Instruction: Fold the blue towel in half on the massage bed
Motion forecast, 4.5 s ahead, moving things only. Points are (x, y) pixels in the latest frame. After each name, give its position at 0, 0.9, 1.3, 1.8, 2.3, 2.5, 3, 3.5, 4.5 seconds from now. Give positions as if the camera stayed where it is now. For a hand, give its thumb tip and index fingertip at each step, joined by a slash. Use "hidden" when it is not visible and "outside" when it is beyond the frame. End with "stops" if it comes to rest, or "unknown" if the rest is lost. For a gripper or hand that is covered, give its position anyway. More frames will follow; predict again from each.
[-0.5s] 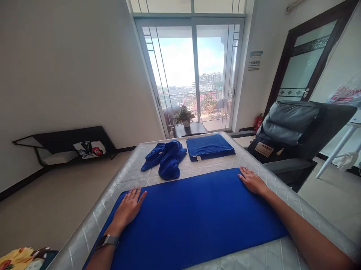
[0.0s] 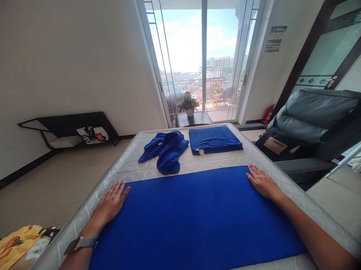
left hand: (126, 192)/(126, 183) (150, 187)/(148, 175) (192, 188)/(191, 176) (143, 192)/(146, 181) (126, 192)/(123, 183) (127, 193)/(126, 183) (129, 190)/(128, 181) (190, 186)/(191, 178) (126, 189)/(119, 183)
right hand: (247, 175)/(247, 166) (233, 175)/(231, 165) (190, 185)/(193, 174) (240, 177)/(242, 167) (244, 175)/(248, 167) (244, 175)/(247, 167) (247, 176)/(246, 165) (189, 188)/(189, 177) (250, 175)/(251, 167)

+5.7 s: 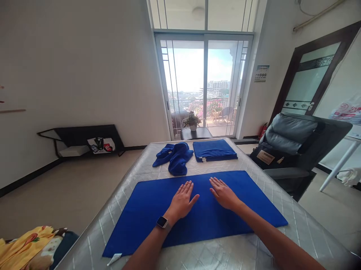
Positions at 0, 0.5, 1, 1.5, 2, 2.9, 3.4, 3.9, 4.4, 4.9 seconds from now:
left hand: (197, 197)/(195, 184) (192, 198)/(188, 186) (190, 198)/(187, 186) (142, 205)/(138, 196) (136, 209)/(131, 199) (194, 185)/(192, 178) (147, 190)/(146, 183) (142, 192)/(139, 185) (182, 193)/(181, 182) (149, 234)/(146, 217)
right hand: (210, 189)/(209, 180) (203, 194)/(205, 183) (237, 188)/(240, 179) (238, 187)/(241, 178) (241, 186)/(242, 178) (193, 184)/(193, 177) (240, 179)/(241, 172) (240, 179)/(242, 172) (207, 190)/(207, 180) (241, 208)/(241, 195)

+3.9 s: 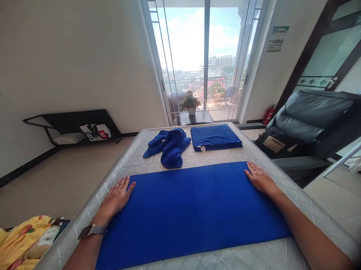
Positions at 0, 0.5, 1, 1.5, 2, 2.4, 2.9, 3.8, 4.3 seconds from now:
left hand: (131, 186)/(128, 178) (174, 192)/(174, 178) (137, 238)/(135, 217) (124, 248)/(125, 224) (185, 238)/(185, 212) (119, 245)/(119, 222) (117, 243)/(120, 223) (182, 194)/(177, 181) unknown
right hand: (245, 171)/(247, 163) (205, 190)/(205, 175) (246, 209)/(246, 191) (264, 216)/(261, 196) (203, 221)/(203, 199) (255, 206)/(256, 190) (262, 202)/(261, 188) (206, 190)/(209, 177) (261, 184)/(260, 173)

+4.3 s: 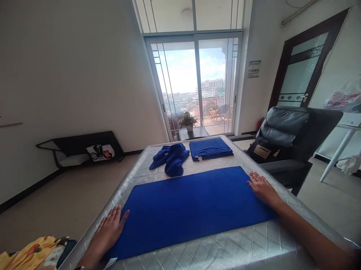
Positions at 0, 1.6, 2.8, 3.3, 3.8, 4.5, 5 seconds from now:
blue towel: (193, 207) (193, 207) (193, 207) (193, 207) (193, 207) (193, 206) (186, 205)
right hand: (247, 182)/(247, 174) (237, 169)/(236, 166) (239, 166)/(238, 166) (239, 167)/(238, 166) (239, 165)/(239, 165) (239, 166)/(239, 165) (236, 165)/(238, 164)

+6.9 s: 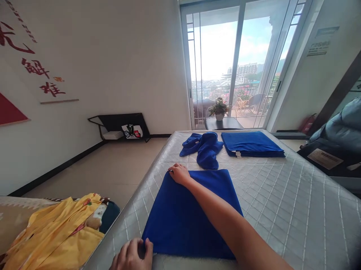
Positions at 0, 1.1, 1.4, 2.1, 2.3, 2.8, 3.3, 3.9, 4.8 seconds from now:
blue towel: (191, 212) (199, 193) (216, 187) (232, 182) (236, 177) (237, 177) (245, 179) (354, 195) (221, 222)
right hand: (170, 173)/(168, 172) (279, 144)/(266, 139) (326, 133)/(303, 130) outside/(344, 122) outside/(360, 117) outside outside outside outside

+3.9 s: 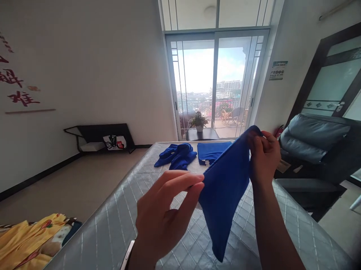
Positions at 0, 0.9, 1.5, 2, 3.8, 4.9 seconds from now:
blue towel: (227, 187) (170, 220) (180, 240) outside (195, 268) (193, 216)
right hand: (257, 137)/(263, 133) (211, 263)/(205, 262) unknown

